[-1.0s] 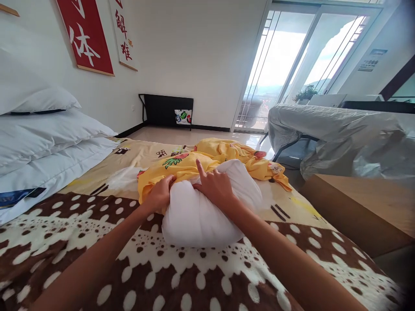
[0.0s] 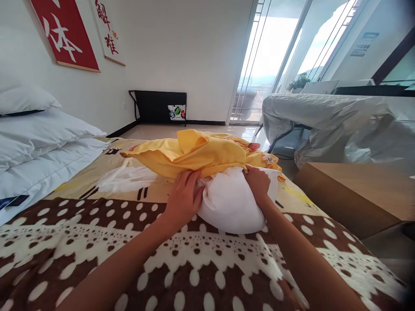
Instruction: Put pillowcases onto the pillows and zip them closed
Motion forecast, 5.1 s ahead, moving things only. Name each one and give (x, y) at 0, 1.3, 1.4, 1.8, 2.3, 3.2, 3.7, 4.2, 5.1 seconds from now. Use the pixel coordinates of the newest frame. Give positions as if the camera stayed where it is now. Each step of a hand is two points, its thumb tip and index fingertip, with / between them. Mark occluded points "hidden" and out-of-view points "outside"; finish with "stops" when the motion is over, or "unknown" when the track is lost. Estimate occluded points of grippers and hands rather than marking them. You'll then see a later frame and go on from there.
white pillow: hidden (238, 185) (237, 186) (241, 186) (242, 171) (196, 181) hidden (201, 236) (203, 229)
yellow bunny pillowcase: (188, 155) (191, 155) (191, 154) (188, 159) (181, 153) (162, 145) (178, 18) (199, 79) (225, 155)
left hand: (200, 187)/(199, 173) (202, 181)/(207, 178) (199, 180)/(201, 176) (188, 183)/(193, 181) (185, 185)/(193, 188) (149, 168)/(153, 165) (137, 156)/(137, 163) unknown

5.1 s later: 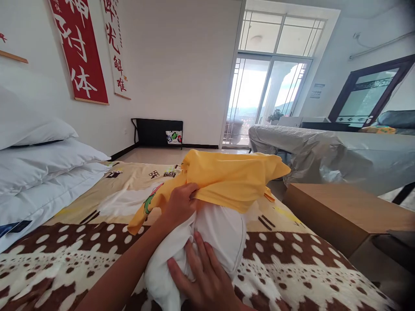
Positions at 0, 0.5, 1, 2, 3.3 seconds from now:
white pillow: (206, 242) (190, 211) (186, 202) (182, 191) (276, 234)
yellow bunny pillowcase: (220, 180) (194, 154) (178, 160) (173, 164) (313, 202)
left hand: (191, 199)/(197, 198) (164, 182)/(162, 185) (153, 190)/(152, 192) (153, 189)/(159, 185) (211, 162)/(219, 166)
right hand: (185, 277)/(173, 262) (195, 194)/(195, 201) unknown

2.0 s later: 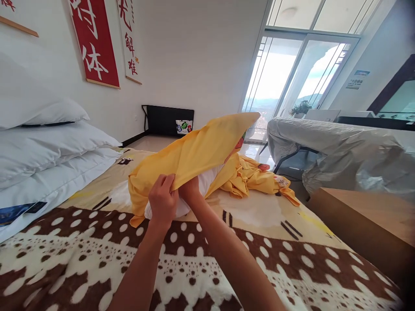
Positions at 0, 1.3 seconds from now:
white pillow: (198, 186) (352, 271)
yellow bunny pillowcase: (191, 155) outside
left hand: (168, 183)/(175, 179) (280, 160)/(291, 168)
right hand: (173, 174)/(172, 172) (245, 181)/(239, 158)

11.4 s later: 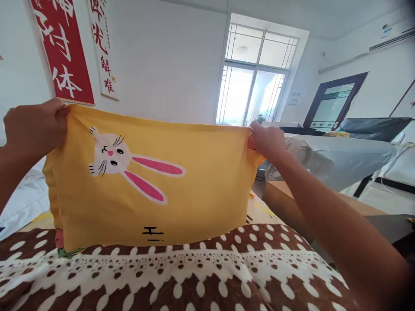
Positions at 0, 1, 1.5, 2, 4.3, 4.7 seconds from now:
yellow bunny pillowcase: (156, 181) (152, 213) (54, 103) (145, 174) (153, 140) (152, 178)
right hand: (252, 136)/(251, 134) (155, 146)/(160, 155) (111, 14)/(122, 53) (192, 156)/(189, 136) (216, 84)/(208, 87) (193, 92)/(185, 96)

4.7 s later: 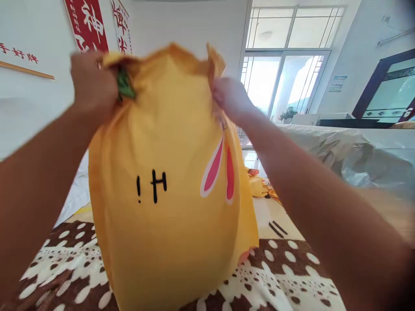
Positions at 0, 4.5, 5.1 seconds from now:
yellow bunny pillowcase: (172, 181) hidden (195, 241)

